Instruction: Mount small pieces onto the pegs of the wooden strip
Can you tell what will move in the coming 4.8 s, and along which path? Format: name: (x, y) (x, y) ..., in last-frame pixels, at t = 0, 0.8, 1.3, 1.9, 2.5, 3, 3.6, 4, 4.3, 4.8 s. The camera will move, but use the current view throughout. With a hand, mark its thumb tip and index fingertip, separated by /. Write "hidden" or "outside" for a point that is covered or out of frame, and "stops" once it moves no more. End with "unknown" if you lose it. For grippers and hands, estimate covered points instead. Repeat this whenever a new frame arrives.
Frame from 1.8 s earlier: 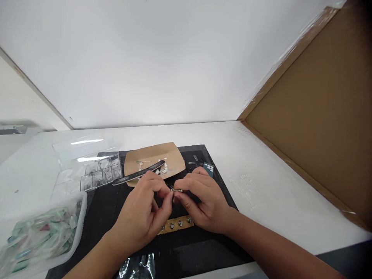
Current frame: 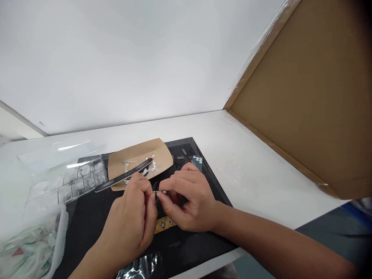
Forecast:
small metal peg stand: (161, 192) (163, 181) (165, 180) (172, 167) (171, 168) (160, 177) (163, 173) (160, 179) (160, 184) (159, 184)
left hand: (151, 194)/(152, 200) (152, 194)/(151, 198) (148, 187)/(148, 182) (133, 171)/(136, 167) (127, 165)/(127, 163) (115, 161)/(112, 162) (126, 166)/(124, 171) (113, 163)/(110, 183) (115, 163)/(109, 189) (106, 162)/(109, 172)
right hand: (162, 193)/(162, 196) (166, 184)/(163, 184) (167, 183)/(164, 184) (173, 168)/(171, 171) (172, 170)/(171, 173) (165, 177)/(160, 179) (167, 175)/(159, 172) (164, 180)/(156, 179) (163, 182)/(158, 183) (160, 185)/(157, 182)

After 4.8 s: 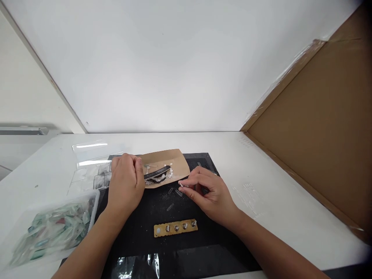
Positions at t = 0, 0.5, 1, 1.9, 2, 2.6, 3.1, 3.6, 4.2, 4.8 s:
small metal peg stand: (181, 186) (181, 188) (182, 191) (159, 233) stops
black nail file: (147, 176) (147, 176) (147, 176) (147, 176) (147, 176) (147, 176) (147, 176) (147, 176) (153, 174) (154, 164)
left hand: (140, 160)/(140, 169) (145, 163)/(148, 156) (142, 161)/(143, 164) (155, 170)/(146, 157) (155, 170)/(146, 158) (153, 170)/(146, 158) (154, 170)/(146, 160) (154, 171)/(153, 170) (152, 175)/(151, 175) (154, 168)/(153, 168)
right hand: (182, 188)/(180, 184) (183, 188)/(178, 185) (185, 191)/(179, 189) (154, 237)/(157, 233) (153, 237)/(157, 232) (163, 232)/(156, 230) (159, 235)/(159, 234) (159, 238)/(162, 231) (182, 189)/(185, 192) (181, 194)/(182, 195)

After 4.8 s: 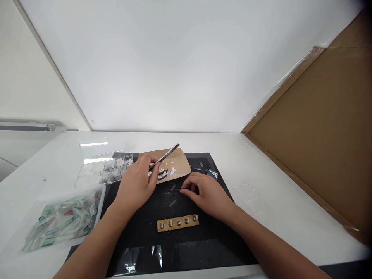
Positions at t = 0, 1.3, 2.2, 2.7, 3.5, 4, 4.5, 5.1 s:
black nail file: (159, 160) (170, 169) (168, 167) (163, 171) (168, 176) (173, 171) (170, 167) (170, 165)
brown paper tray: (162, 166) (162, 166) (162, 166) (163, 165) (168, 172) (173, 180) (170, 181) (170, 181)
clear plastic nail tip: (180, 191) (182, 161) (195, 147) (194, 149) (189, 153) (190, 152) (180, 163) (176, 161)
left hand: (159, 164)/(157, 165) (172, 177)/(173, 163) (166, 178)/(179, 169) (166, 181)/(165, 181) (170, 188)/(166, 193) (173, 184)/(183, 167) (169, 172)/(174, 176) (169, 171)/(168, 184)
right hand: (183, 191)/(184, 192) (187, 163)/(186, 167) (198, 148)/(196, 151) (197, 149)/(195, 152) (192, 153)/(193, 158) (193, 152)/(193, 156) (183, 164)/(185, 170) (179, 162)/(183, 172)

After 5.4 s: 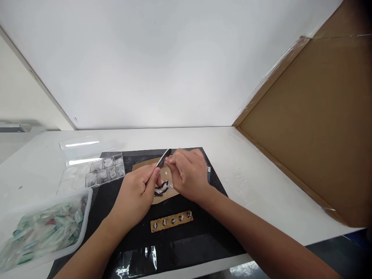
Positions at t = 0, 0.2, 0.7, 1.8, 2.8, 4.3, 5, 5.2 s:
clear plastic nail tip: (166, 160) (169, 154) (164, 158) (162, 163) (165, 159) (164, 166) stops
left hand: (160, 169)/(159, 185) (161, 169)/(158, 186) (158, 170)/(157, 186) (158, 170)/(159, 181) (156, 169)/(158, 151) (161, 169)/(163, 165) (163, 170)/(166, 168) (162, 170)/(167, 168)
right hand: (170, 157)/(176, 168) (171, 156)/(176, 166) (168, 158)/(173, 168) (166, 160)/(171, 170) (168, 159)/(167, 159) (170, 172)/(163, 173) (164, 169)/(164, 164) (164, 170)/(165, 170)

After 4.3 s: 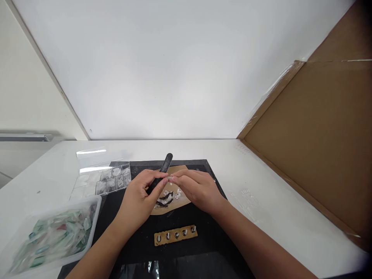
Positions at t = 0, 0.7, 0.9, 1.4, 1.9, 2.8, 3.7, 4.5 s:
black nail file: (161, 172) (163, 172) (163, 172) (164, 178) (164, 177) (164, 176) (168, 177) (169, 178)
left hand: (167, 180)/(168, 177) (168, 181)/(171, 179) (167, 181)/(172, 180) (165, 181)/(160, 162) (167, 182)/(169, 180) (166, 183)/(170, 180) (168, 184)/(172, 180) (170, 185)/(175, 182)
right hand: (174, 183)/(168, 184) (170, 181)/(170, 176) (169, 181)/(170, 181) (174, 176)/(173, 179) (173, 179)/(172, 183) (174, 174)/(176, 181) stops

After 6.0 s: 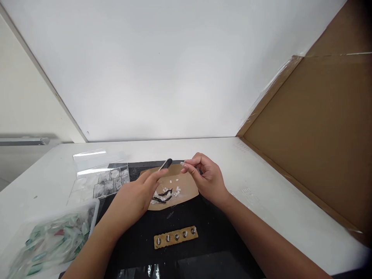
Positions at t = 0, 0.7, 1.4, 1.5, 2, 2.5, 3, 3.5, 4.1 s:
black nail file: (158, 171) (158, 184) stops
clear plastic nail tip: (183, 164) (172, 176) (172, 183) (172, 184) (171, 192) (173, 196) (170, 207) (158, 244) (159, 243)
left hand: (158, 185)/(163, 172) (160, 178)/(163, 178) (170, 185)/(174, 181) (170, 186)/(173, 183) (172, 188)/(171, 192) (172, 190)/(162, 180) (154, 174)/(150, 180) (153, 174)/(149, 182) (154, 175)/(150, 183)
right hand: (185, 164)/(187, 166) (174, 177)/(177, 177) (174, 182)/(179, 183) (174, 183)/(179, 184) (170, 199)/(178, 194) (169, 209)/(170, 192) (164, 220)/(172, 201) (148, 264)/(166, 236) (151, 263)/(165, 234)

